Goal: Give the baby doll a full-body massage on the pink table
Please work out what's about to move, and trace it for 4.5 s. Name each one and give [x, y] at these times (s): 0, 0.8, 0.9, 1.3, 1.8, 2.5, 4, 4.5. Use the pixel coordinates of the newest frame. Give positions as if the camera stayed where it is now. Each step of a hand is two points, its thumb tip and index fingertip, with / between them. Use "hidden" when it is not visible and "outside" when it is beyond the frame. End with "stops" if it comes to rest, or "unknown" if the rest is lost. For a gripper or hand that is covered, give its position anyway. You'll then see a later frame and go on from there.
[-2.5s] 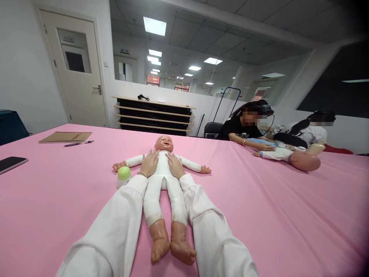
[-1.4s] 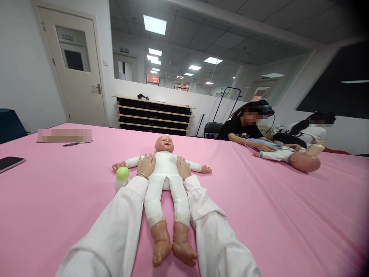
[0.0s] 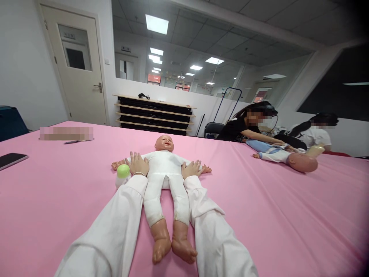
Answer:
left hand: [145, 158]/[138, 153] [145, 157]/[144, 155] [143, 157]/[140, 154] [148, 155]/[145, 146] [147, 158]/[148, 155] [154, 157]/[156, 153] [144, 160]/[144, 155] [143, 160]/[139, 154]
right hand: [185, 164]/[193, 161] [181, 163]/[187, 160] [185, 164]/[191, 162] [184, 160]/[185, 152] [182, 162]/[181, 159] [177, 160]/[174, 156] [185, 164]/[190, 160] [187, 165]/[199, 162]

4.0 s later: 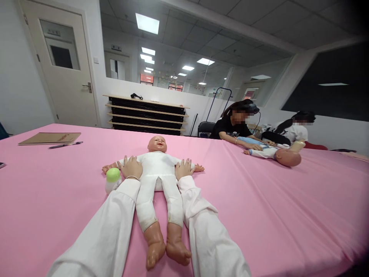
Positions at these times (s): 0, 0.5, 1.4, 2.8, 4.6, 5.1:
left hand: [137, 162]/[138, 157] [136, 162]/[132, 156] [140, 160]/[141, 157] [132, 161]/[117, 157] stops
right hand: [179, 164]/[184, 160] [181, 164]/[193, 161] [176, 163]/[177, 159] [150, 145]/[155, 142] unknown

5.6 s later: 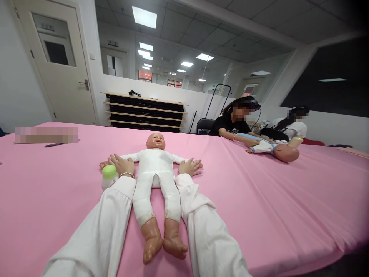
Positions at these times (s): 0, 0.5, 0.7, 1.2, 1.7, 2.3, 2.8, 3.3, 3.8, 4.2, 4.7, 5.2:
left hand: [128, 159]/[113, 154] [128, 159]/[115, 154] [129, 155]/[119, 150] [139, 157]/[141, 154] [129, 157]/[124, 154] [134, 153]/[126, 146] [134, 156]/[132, 153] [129, 156]/[122, 151] [146, 156]/[147, 149] [133, 158]/[133, 153] [149, 156]/[151, 150] [156, 168]/[158, 162]
right hand: [147, 140]/[148, 139] [148, 140]/[149, 141] [152, 143]/[152, 143] [168, 161]/[172, 157] [168, 155]/[171, 153] [177, 157]/[183, 149] [176, 159]/[179, 156] [180, 159]/[186, 156] [167, 159]/[164, 153] [179, 159]/[184, 156] [162, 162]/[156, 157] [162, 169]/[159, 162]

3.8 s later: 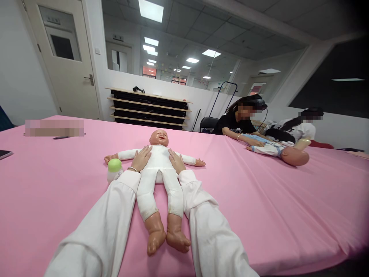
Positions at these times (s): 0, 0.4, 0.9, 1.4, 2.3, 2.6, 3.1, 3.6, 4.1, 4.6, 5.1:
left hand: [150, 152]/[151, 145] [137, 153]/[137, 148] [153, 152]/[155, 146] [160, 164]/[161, 158] [153, 184]/[158, 174] [152, 190]/[159, 180] [155, 217]/[167, 208] [154, 189]/[156, 174] [155, 213]/[167, 205] [149, 181]/[150, 168] [159, 217]/[169, 204]
right hand: [170, 155]/[168, 149] [182, 156]/[187, 154] [165, 158]/[160, 153] [166, 165]/[163, 159] [170, 192]/[165, 175] [175, 216]/[163, 205] [164, 182]/[160, 170] [171, 221]/[158, 203] [170, 188]/[163, 175] [169, 233]/[152, 209] [182, 187]/[171, 177]

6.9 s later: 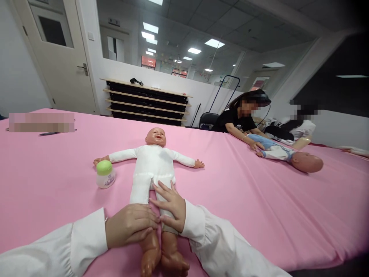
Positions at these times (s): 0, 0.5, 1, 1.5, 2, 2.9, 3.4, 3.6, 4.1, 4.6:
left hand: [151, 230]/[160, 227] [151, 228]/[159, 229] [142, 207]/[153, 194] [148, 212]/[160, 197] [149, 241]/[163, 232] [146, 240]/[158, 231] [146, 198]/[151, 179] [147, 207]/[157, 192] [148, 224]/[158, 224] [153, 252]/[164, 243]
right hand: [159, 221]/[149, 200] [158, 236]/[148, 210] [162, 235]/[147, 220] [163, 237]/[153, 232] [183, 219]/[163, 203] [159, 242]/[148, 222] [157, 247]/[151, 232] [157, 243]/[152, 233] [157, 245]/[153, 234] [169, 193]/[169, 171]

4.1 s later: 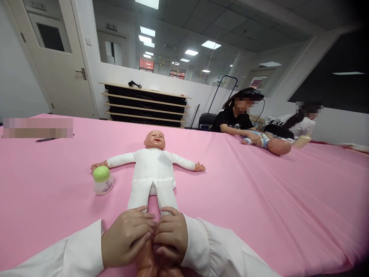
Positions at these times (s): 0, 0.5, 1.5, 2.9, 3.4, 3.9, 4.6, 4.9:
left hand: [146, 233]/[157, 232] [152, 264]/[164, 253] [139, 206]/[147, 187] [132, 154]/[132, 153] [141, 143]/[134, 137] [142, 146]/[139, 141] [142, 144]/[139, 142] [143, 145]/[141, 143]
right hand: [156, 256]/[152, 243] [168, 199]/[168, 175] [158, 245]/[148, 236] [186, 157]/[179, 154] [176, 144]/[181, 137] [170, 146]/[169, 140] stops

